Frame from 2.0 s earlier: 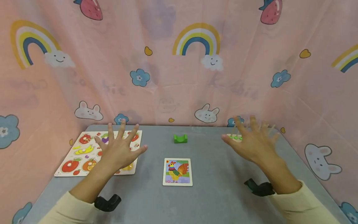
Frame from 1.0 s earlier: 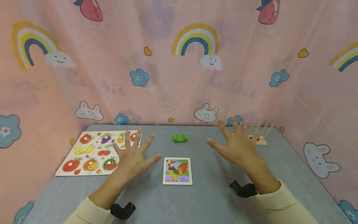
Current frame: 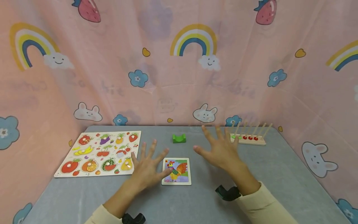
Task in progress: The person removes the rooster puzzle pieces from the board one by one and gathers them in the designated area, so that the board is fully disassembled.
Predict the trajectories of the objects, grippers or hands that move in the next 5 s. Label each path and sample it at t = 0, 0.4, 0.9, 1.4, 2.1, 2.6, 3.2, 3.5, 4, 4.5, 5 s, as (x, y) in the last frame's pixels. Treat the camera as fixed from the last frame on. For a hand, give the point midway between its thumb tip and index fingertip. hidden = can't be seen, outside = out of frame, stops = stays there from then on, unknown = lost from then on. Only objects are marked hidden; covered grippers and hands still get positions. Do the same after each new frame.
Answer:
left hand: (176, 158) (178, 164) (180, 170) (180, 174) stops
right hand: (204, 135) (200, 137) (193, 141) (189, 142) (182, 147) (177, 152) (174, 160) stops

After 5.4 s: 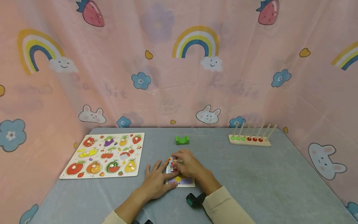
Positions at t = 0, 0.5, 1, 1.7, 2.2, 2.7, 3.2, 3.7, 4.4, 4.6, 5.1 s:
puzzle piece with sun and rooster head: (173, 162) (177, 157) (187, 155) (204, 153) (214, 151) (216, 153) (217, 157) stops
right hand: (178, 159) (183, 155) (193, 153) (209, 151) (219, 149) (221, 151) (222, 155) (223, 155) (224, 154) (223, 152) (222, 147)

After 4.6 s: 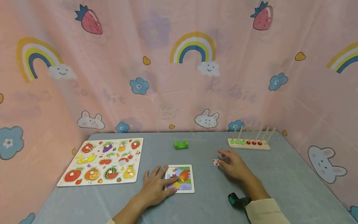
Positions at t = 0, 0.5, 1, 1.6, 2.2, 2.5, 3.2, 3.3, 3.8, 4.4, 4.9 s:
right hand: (222, 156) (221, 151) (215, 148) (203, 147) (191, 149) (188, 152) (184, 159) (184, 159) (183, 164) (184, 168) (184, 170)

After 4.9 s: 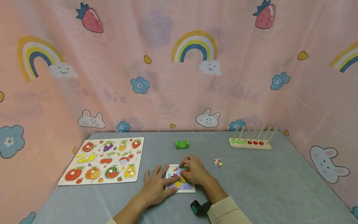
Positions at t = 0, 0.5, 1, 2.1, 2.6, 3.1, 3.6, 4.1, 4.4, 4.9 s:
light blue puzzle piece: (179, 170) (179, 170) (179, 169) (180, 168) (185, 162) (197, 158) (213, 154) (224, 154) (229, 155) (231, 160)
right hand: (185, 170) (185, 169) (184, 168) (184, 166) (190, 160) (202, 157) (218, 154) (229, 153) (234, 152) (236, 155)

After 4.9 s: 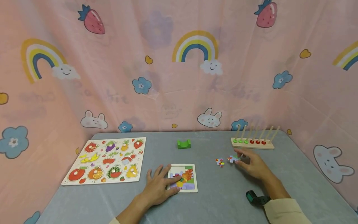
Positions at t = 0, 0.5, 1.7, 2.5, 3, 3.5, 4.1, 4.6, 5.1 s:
right hand: (239, 155) (238, 157) (219, 150) (199, 152) (192, 159) (191, 163) (192, 169) stops

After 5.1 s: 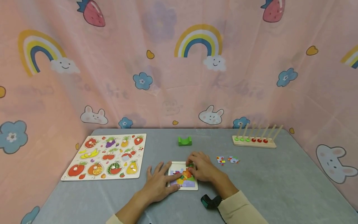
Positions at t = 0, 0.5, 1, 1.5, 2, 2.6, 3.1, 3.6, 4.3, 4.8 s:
green and orange puzzle piece: (190, 166) (190, 166) (190, 167) (190, 167) (196, 162) (212, 157) (226, 154) (239, 154) (248, 155) (249, 159)
right hand: (193, 167) (191, 168) (191, 167) (193, 165) (201, 157) (217, 152) (230, 149) (244, 148) (252, 150) (253, 154)

